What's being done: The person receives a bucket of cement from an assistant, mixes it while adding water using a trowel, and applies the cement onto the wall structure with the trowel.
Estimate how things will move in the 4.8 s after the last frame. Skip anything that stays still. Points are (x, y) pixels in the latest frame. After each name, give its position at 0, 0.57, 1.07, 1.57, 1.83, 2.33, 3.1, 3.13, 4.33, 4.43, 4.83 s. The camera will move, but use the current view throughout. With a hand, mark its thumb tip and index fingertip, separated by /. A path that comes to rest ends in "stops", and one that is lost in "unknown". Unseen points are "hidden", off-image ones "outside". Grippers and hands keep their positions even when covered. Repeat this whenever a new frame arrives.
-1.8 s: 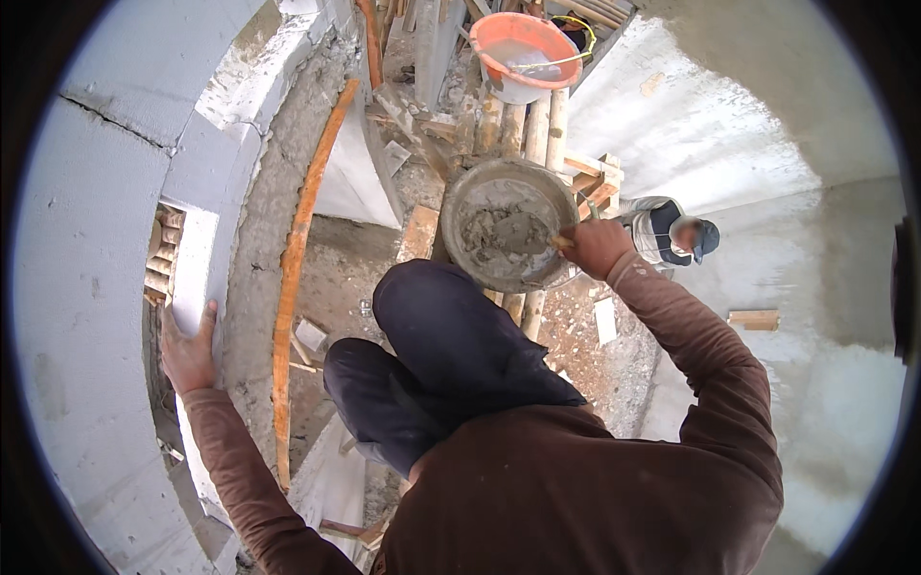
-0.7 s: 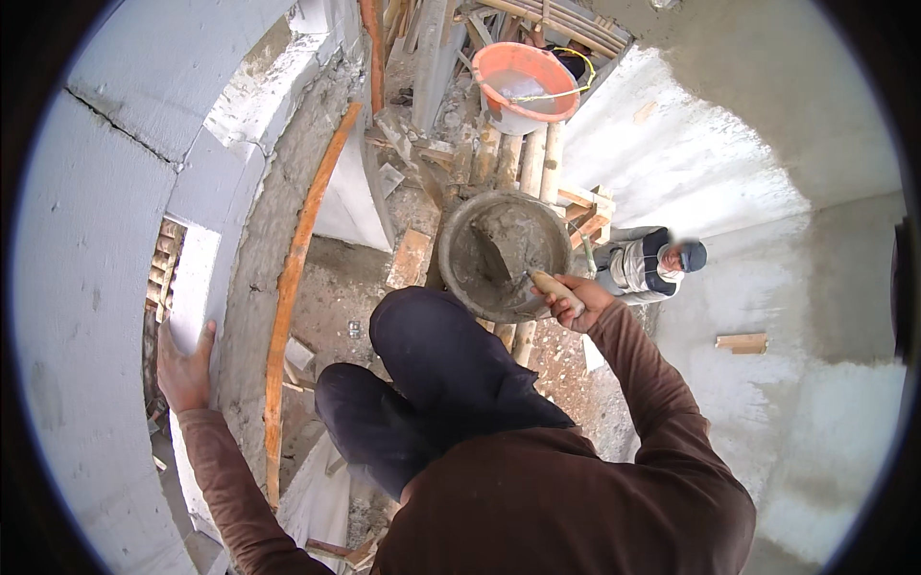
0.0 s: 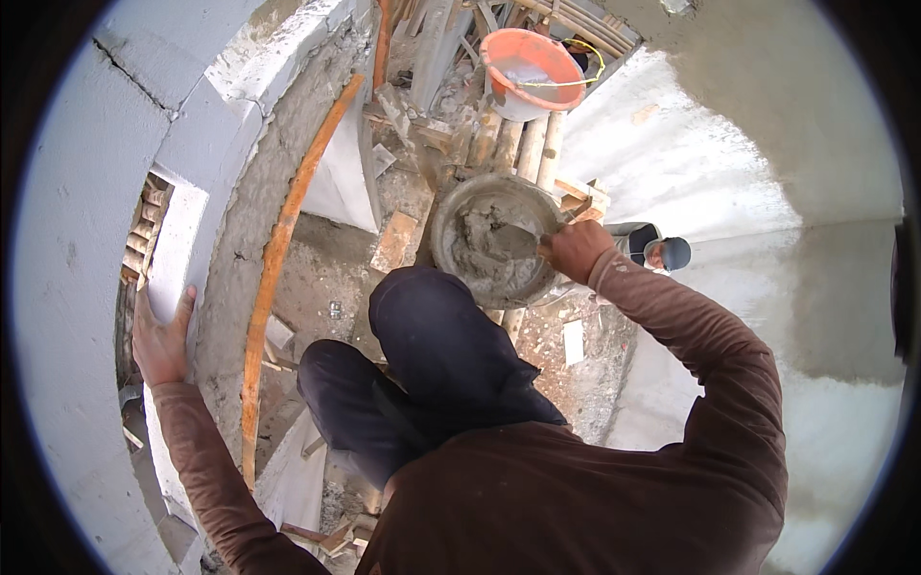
wooden-handled trowel: (530, 247) (499, 274) (530, 257) (525, 253) (537, 198) (525, 251) (513, 272) (514, 271) (484, 254) (500, 247) (535, 249)
right hand: (556, 250)/(554, 247) (507, 281)/(513, 297) (567, 259)/(542, 269) (546, 258)/(546, 253) (561, 202)/(558, 198) (556, 257)/(551, 252) (519, 279)/(528, 288) (520, 280)/(528, 290) (498, 267)/(501, 264) (525, 256)/(527, 255) (548, 252)/(554, 248)

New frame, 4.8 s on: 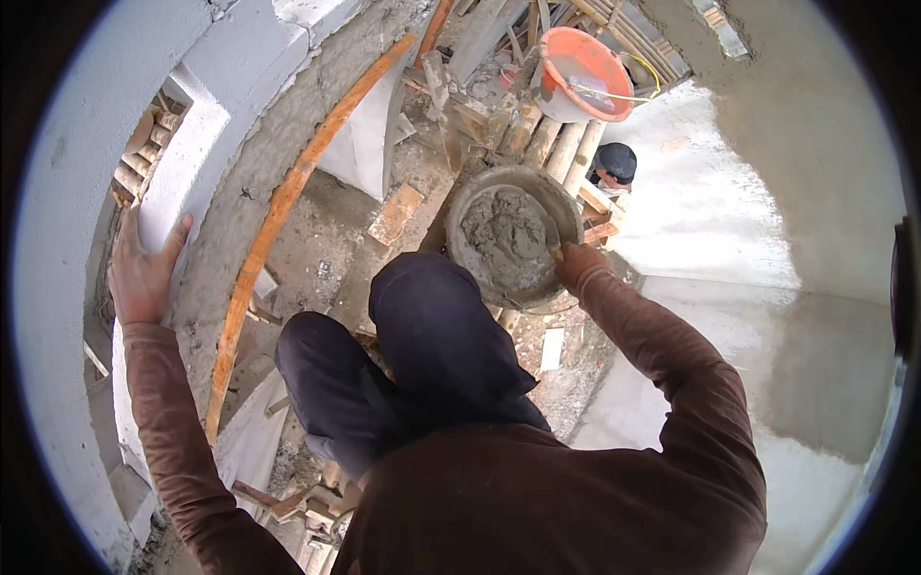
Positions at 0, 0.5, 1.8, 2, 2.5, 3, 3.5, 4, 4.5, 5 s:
wooden-handled trowel: (548, 252) (509, 271) (566, 241) (548, 270) (503, 274) (520, 256) (510, 257) (533, 276) (523, 257) (516, 273)
right hand: (561, 257)/(567, 254) (517, 269)/(514, 290) (572, 257)/(576, 251) (559, 280)/(562, 278) (499, 274)/(503, 291) (550, 271)/(522, 274) (525, 271)/(529, 263) (539, 284)/(547, 285) (555, 271)/(525, 278) (530, 281)/(533, 273)

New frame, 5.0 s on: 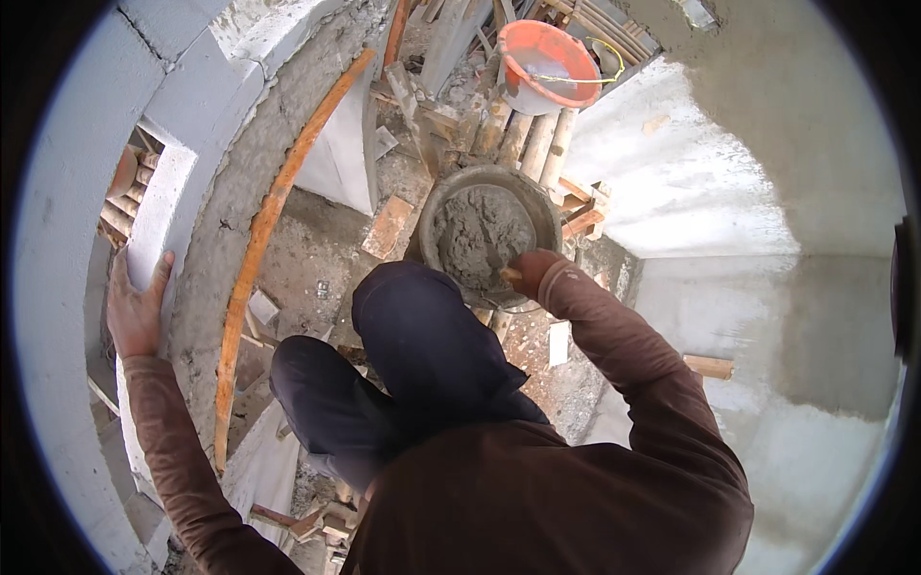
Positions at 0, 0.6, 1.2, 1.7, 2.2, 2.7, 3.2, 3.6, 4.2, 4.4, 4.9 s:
wooden-handled trowel: (501, 270) (505, 266) (505, 266) (505, 266) (505, 266) (505, 266) (505, 266) (505, 266) (502, 268) (521, 261) (521, 280)
clear plastic scoop: (548, 76) (548, 76) (548, 76) (547, 62) (607, 9) (581, 208) (578, 250) (584, 42) (556, 70) stops
left hand: (166, 253)/(125, 247) (149, 257)/(118, 249) (140, 298)/(103, 288) (139, 300)/(108, 292) (156, 269)/(117, 256) (154, 260)/(117, 254) (158, 254)/(119, 248) (157, 263)/(119, 254) (162, 256)/(123, 247) (162, 254)/(121, 247) (169, 251)/(124, 246)
right hand: (516, 276)/(519, 269) (511, 207)/(517, 209) (554, 47)/(560, 52) (546, 66)/(549, 72) (563, 13)/(573, 19) (566, 205)/(593, 189) (560, 238)/(571, 216) (591, 44)/(601, 57) (516, 277)/(528, 274) (547, 269)/(552, 265) (525, 291)/(538, 296)

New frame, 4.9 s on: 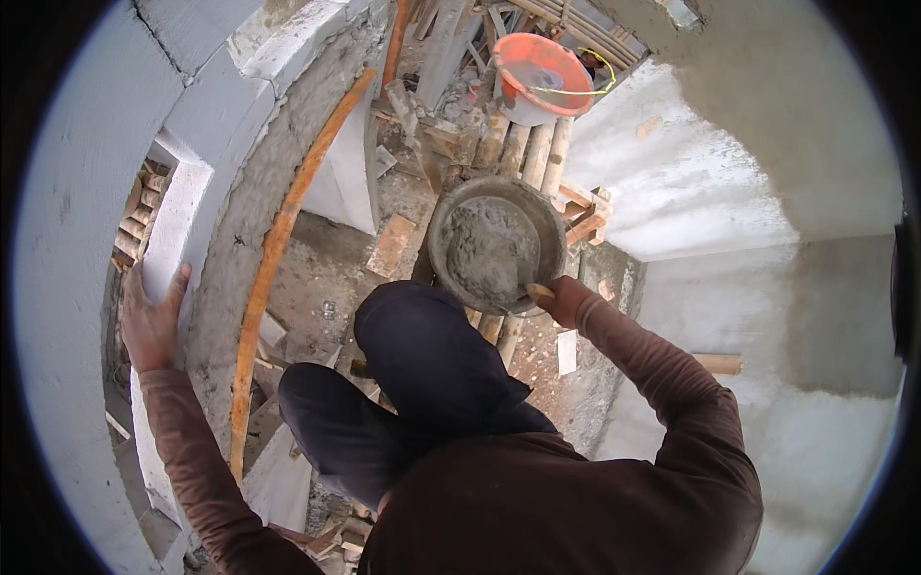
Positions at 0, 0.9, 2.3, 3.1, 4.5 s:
wooden-handled trowel: (528, 286) (541, 257) (523, 265) (551, 227) (526, 235)
right hand: (533, 297)/(545, 301) (564, 275)/(562, 273) (563, 268)/(536, 279) (571, 238)/(576, 235) (533, 253)/(541, 247)

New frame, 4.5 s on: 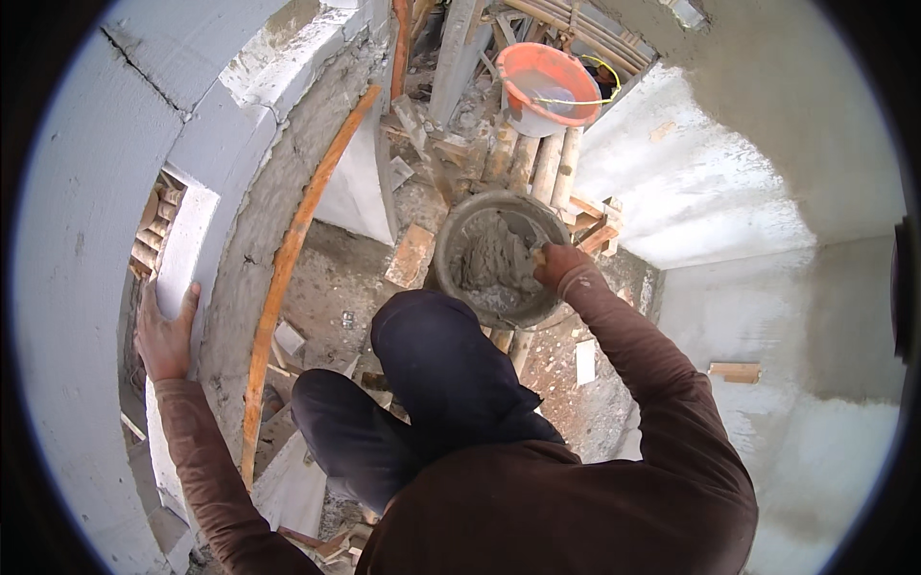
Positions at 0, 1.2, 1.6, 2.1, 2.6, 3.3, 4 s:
wooden-handled trowel: (532, 252) (491, 293) (540, 278) (511, 285) (509, 273) (548, 267) (504, 310)
right hand: (540, 269)/(548, 263) (496, 289)/(495, 304) (568, 284)/(544, 292) (524, 298)/(528, 293) (517, 289)/(526, 280) (536, 277)/(545, 282) (519, 311)/(496, 331)

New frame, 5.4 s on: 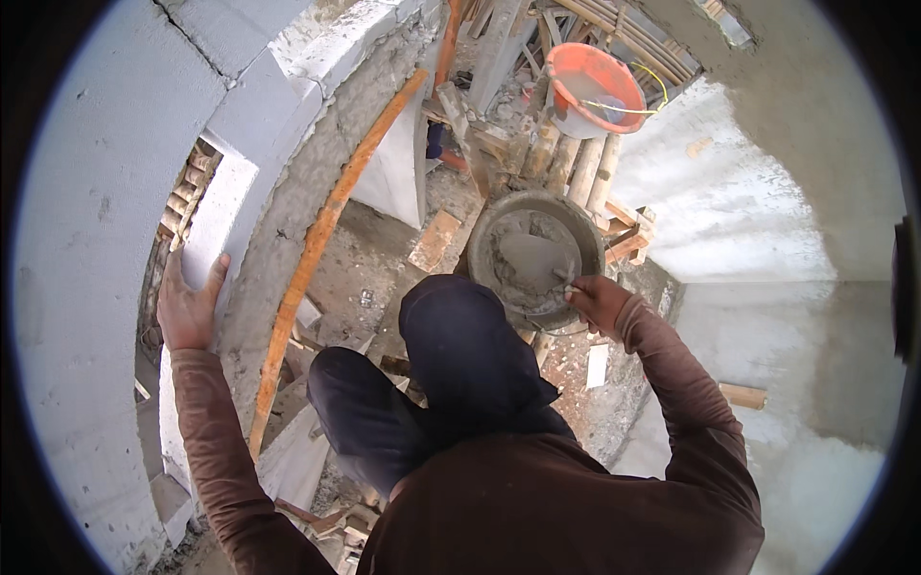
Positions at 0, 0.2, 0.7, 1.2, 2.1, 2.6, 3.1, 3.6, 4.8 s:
wooden-handled trowel: (557, 276) (569, 283) (530, 299) (569, 250) (399, 11) (583, 268) (533, 287) (624, 116) (516, 291)
left hand: (225, 259)/(179, 250) (219, 251)/(173, 241) (221, 253)/(176, 243) (215, 256)/(175, 248) (211, 273)/(174, 266) (211, 256)/(173, 250) (216, 255)/(180, 248) (212, 267)/(173, 259) (220, 250)/(182, 241)
right hand: (567, 303)/(569, 307) (583, 289)/(590, 287) (539, 301)/(526, 314) (577, 274)/(549, 267) (364, 43)/(390, 37) (583, 285)/(584, 289) (543, 303)/(519, 311) (606, 119)/(601, 105) (517, 293)/(510, 307)

